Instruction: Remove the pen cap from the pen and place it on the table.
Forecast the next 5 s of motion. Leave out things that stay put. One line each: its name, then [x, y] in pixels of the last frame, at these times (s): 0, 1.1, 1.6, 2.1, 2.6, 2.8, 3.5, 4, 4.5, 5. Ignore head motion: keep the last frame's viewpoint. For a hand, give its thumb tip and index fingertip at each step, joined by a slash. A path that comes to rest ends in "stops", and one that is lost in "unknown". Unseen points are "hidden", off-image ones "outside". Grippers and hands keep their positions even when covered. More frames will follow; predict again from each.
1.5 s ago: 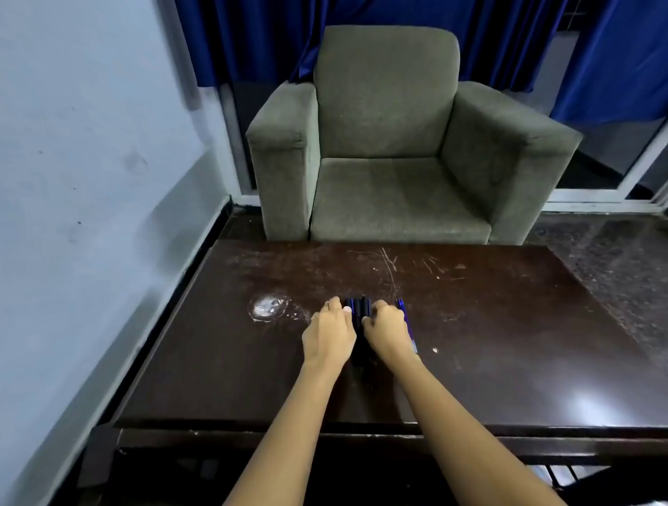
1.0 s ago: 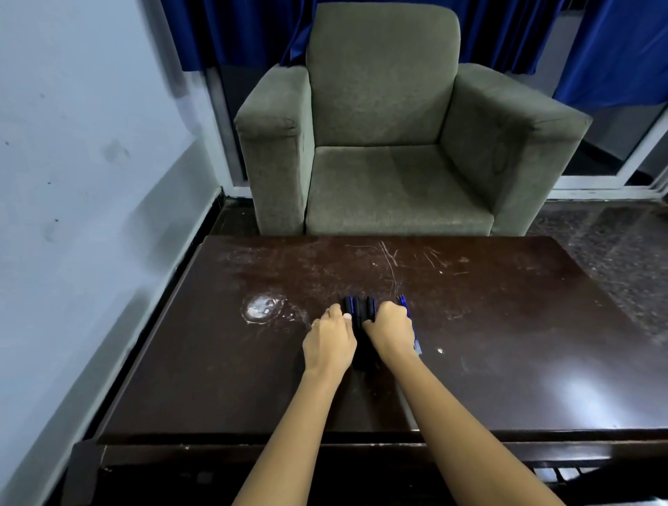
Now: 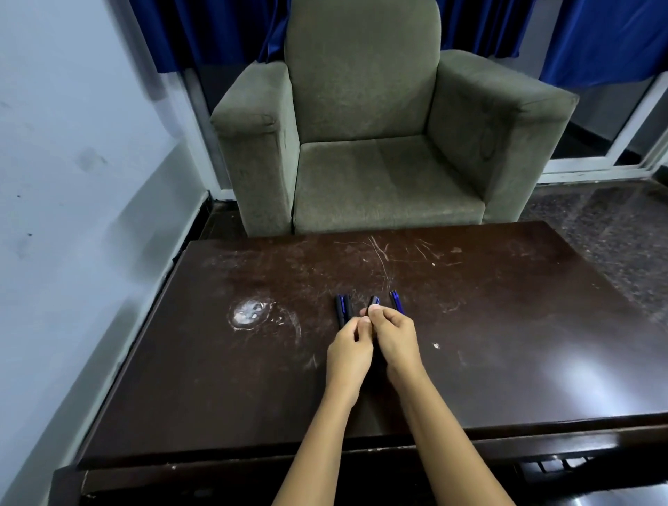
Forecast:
black pen barrel: [365, 315] [361, 317] [344, 314] [347, 317] [348, 319] [344, 320] [340, 323] [345, 318] [331, 314] [334, 314]
black pen cap with blue clip: [374, 303] [375, 331] stops
black pen grip with blue tip: hidden [379, 302] [366, 300] [358, 316] [364, 316] [367, 315] [370, 305] [392, 285] [379, 306] [370, 312]
blue ink refill: hidden hidden hidden hidden hidden hidden hidden [356, 305] [334, 290] [336, 291]
left hand: [362, 317]/[373, 313] [362, 315]/[370, 328] [354, 309]/[357, 311] [346, 317]/[343, 317] [352, 318]/[351, 307] [348, 318]/[348, 308] [353, 313]/[359, 313] [341, 313]/[354, 323] [326, 310]/[343, 313] [329, 311]/[344, 313]
right hand: [372, 308]/[358, 315] [366, 301]/[361, 312] [363, 293]/[354, 286] [371, 322]/[361, 322] [358, 301]/[359, 318] [353, 320]/[357, 302] [366, 310]/[356, 307] [386, 290]/[379, 281] [373, 304]/[371, 300] [374, 287]/[369, 292]

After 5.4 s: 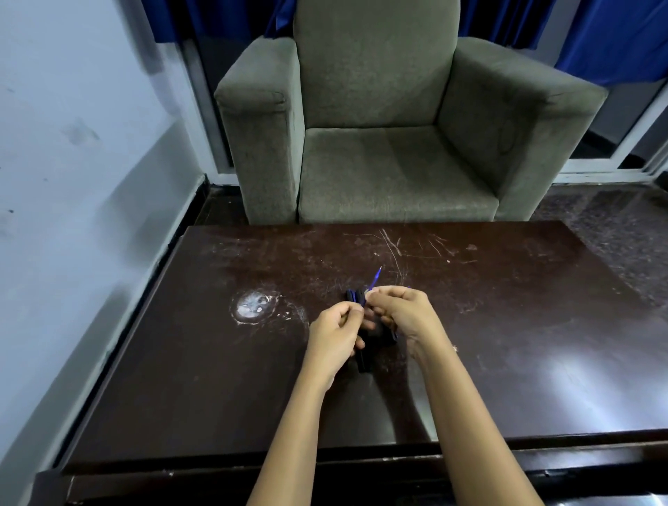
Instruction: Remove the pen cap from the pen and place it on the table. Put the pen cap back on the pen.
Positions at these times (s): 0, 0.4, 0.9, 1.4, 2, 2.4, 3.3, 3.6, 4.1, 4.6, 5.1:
black pen barrel: [356, 308] [314, 310] [313, 308] [314, 308] [331, 313] [344, 309] [354, 309] [353, 310] [345, 303] stops
blue ink refill: [372, 286] [367, 230] [335, 264] [337, 265] [350, 267] stops
blue ink refill: [420, 325] [420, 325] [420, 325] [420, 325] [420, 325] [415, 322] [401, 280] [371, 291] [356, 283] stops
left hand: [359, 307]/[373, 311] [322, 302]/[339, 300] [319, 301]/[336, 298] [321, 301]/[338, 297] [338, 306]/[352, 303] [340, 311]/[358, 306] [351, 303]/[372, 303] [353, 306]/[370, 303] [343, 300]/[363, 297] stops
right hand: [368, 298]/[367, 297] [368, 221]/[365, 218] [346, 259]/[340, 260] [344, 261]/[341, 258] [407, 310]/[425, 310] [410, 320]/[426, 321] [402, 277]/[398, 285] [367, 303]/[362, 305] [382, 328]/[397, 333] [381, 334]/[393, 331] [389, 306]/[392, 304]

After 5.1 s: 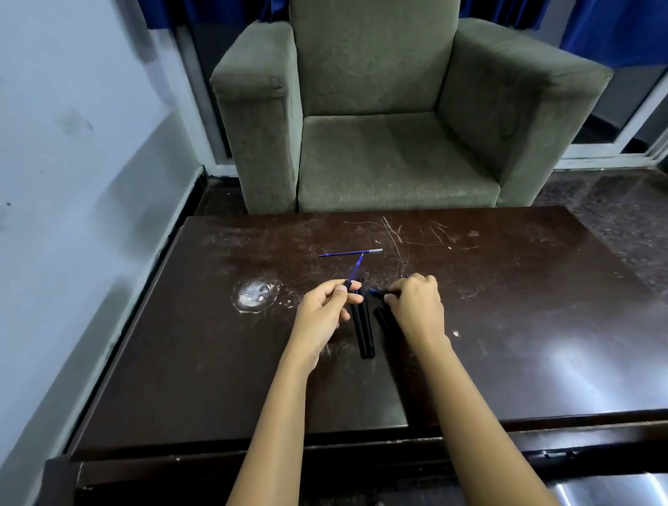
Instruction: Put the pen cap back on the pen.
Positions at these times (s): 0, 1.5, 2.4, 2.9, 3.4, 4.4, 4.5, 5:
black pen barrel: [343, 289] [339, 305] [336, 303] [336, 302] [335, 301] [329, 297] [332, 297] [338, 299]
black pen cap with blue clip: [384, 320] [384, 320] [384, 320] [384, 320] [384, 320] [388, 289] [394, 267] [386, 264]
black pen grip with blue tip: [383, 293] [372, 284] [374, 289] [369, 290] [363, 291] [355, 276] [359, 275] [363, 280]
blue ink refill: [355, 269] [357, 294] hidden hidden hidden hidden hidden hidden
left hand: [340, 287]/[360, 284] [354, 297]/[363, 291] [353, 301]/[363, 287] [353, 300]/[362, 286] [349, 299]/[359, 287] [340, 293]/[349, 287] [344, 291]/[353, 286] [351, 294]/[360, 288]
right hand: [391, 293]/[393, 291] [379, 290]/[364, 281] [367, 296]/[367, 293] [366, 298]/[363, 288] [370, 286]/[369, 289] [389, 277]/[384, 274] [401, 262]/[401, 258] [392, 258]/[392, 255]

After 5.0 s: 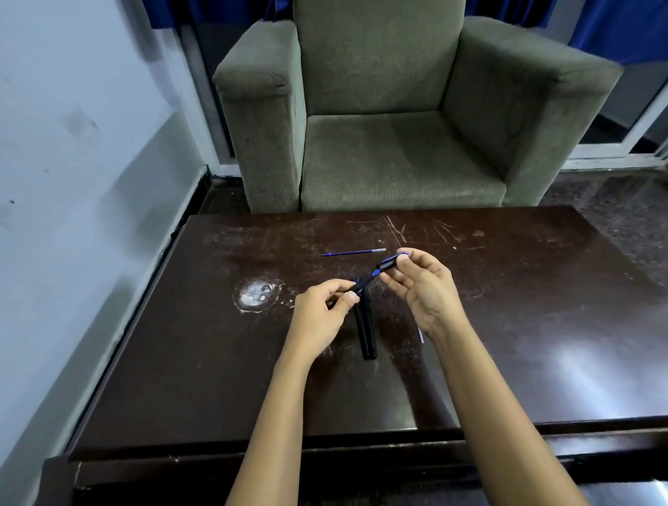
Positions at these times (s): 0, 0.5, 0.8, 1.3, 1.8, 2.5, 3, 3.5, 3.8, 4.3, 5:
black pen barrel: [340, 298] [350, 294] [350, 292] [401, 298] [392, 313] hidden hidden [389, 340] stops
black pen cap with blue clip: [389, 263] [376, 267] [374, 262] [399, 269] [385, 286] [377, 285] stops
black pen barrel: [369, 321] [369, 321] [369, 321] [369, 321] [369, 321] [363, 304] [362, 296] [356, 292] [358, 297] [326, 294] [355, 297]
black pen cap with blue clip: [363, 286] [363, 286] [363, 286] [363, 286] [363, 286] [361, 287] [360, 272] [369, 277] [378, 275] [377, 313] [377, 327]
black pen grip with blue tip: hidden hidden hidden hidden hidden hidden hidden hidden hidden [326, 275] [369, 281]
left hand: [354, 293]/[363, 288] [360, 287]/[371, 290] [360, 284]/[362, 280] [362, 288]/[367, 287] [344, 296]/[353, 292] [343, 296]/[354, 293] [337, 284]/[354, 291] [354, 287]/[366, 298] [370, 289]/[380, 296] [326, 295]/[348, 295] [357, 289]/[368, 310]
right hand: [396, 257]/[396, 253] [379, 263]/[375, 256] [372, 268]/[371, 263] [393, 284]/[396, 288] [388, 295]/[397, 296] [357, 303]/[372, 306] [364, 287]/[365, 301] [356, 275]/[356, 297] [371, 274]/[362, 288] [366, 302]/[384, 305] [357, 279]/[356, 286]

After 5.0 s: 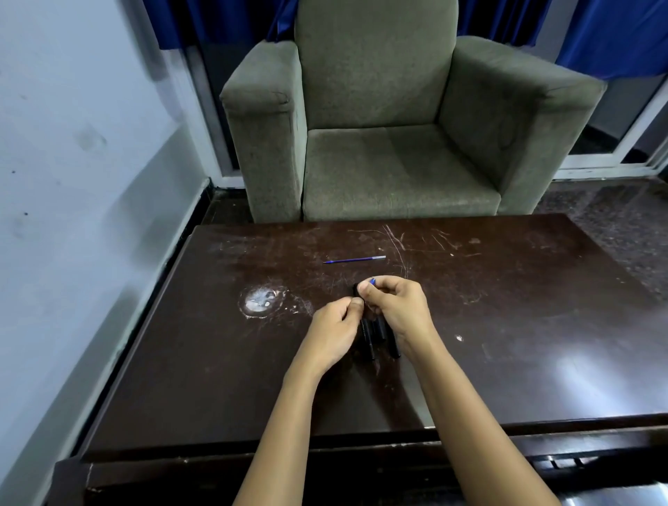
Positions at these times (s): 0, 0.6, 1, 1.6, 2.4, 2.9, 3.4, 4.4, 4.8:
black pen barrel: [357, 299] [347, 306] [344, 307] [344, 312] [341, 311] [339, 309] [340, 307] [324, 304] [335, 300]
black pen grip with blue tip: [369, 286] [357, 304] hidden hidden [363, 304] [367, 302] [378, 291] [370, 300] [370, 300]
blue ink refill: hidden hidden hidden hidden hidden hidden [359, 298] [344, 286] [354, 282]
left hand: [359, 294]/[369, 314] [351, 311]/[348, 301] [351, 305]/[343, 313] [344, 317]/[339, 320] [353, 309]/[351, 305] [351, 307]/[351, 301] [350, 300]/[353, 299] [328, 295]/[340, 304] [344, 291]/[355, 306]
right hand: [358, 284]/[358, 291] [364, 298]/[353, 295] [368, 314]/[359, 315] [363, 312]/[351, 307] [362, 307]/[361, 300] [356, 307]/[357, 289] [373, 301]/[368, 290] [374, 277]/[379, 286] [347, 286]/[348, 290]

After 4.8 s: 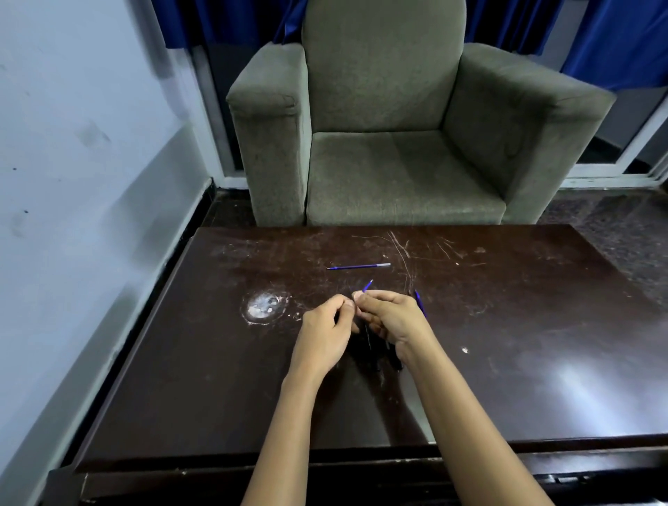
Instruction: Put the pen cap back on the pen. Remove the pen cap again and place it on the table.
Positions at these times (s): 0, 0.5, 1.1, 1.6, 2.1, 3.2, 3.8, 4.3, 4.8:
black pen barrel: [341, 310] [318, 307] [313, 307] [313, 306] [321, 307] [345, 307] [349, 305] [338, 294] [335, 292]
blue ink refill: [361, 293] [359, 236] [344, 265] [343, 265] [360, 263] stops
blue ink refill: [420, 304] [420, 304] [420, 304] [420, 304] [420, 304] [424, 273] [409, 273] [355, 275] [349, 275]
left hand: [350, 300]/[361, 316] [325, 294]/[340, 303] [319, 295]/[336, 301] [319, 294]/[336, 301] [327, 295]/[345, 302] [359, 296]/[374, 301] [362, 295]/[375, 295] [343, 283]/[360, 286] [339, 284]/[356, 287]
right hand: [353, 295]/[353, 299] [361, 238]/[354, 231] [348, 271]/[343, 259] [348, 267]/[344, 258] [419, 274]/[422, 277] [411, 272]/[413, 262] [390, 271]/[386, 268] [388, 296]/[381, 293] [377, 300]/[381, 299]

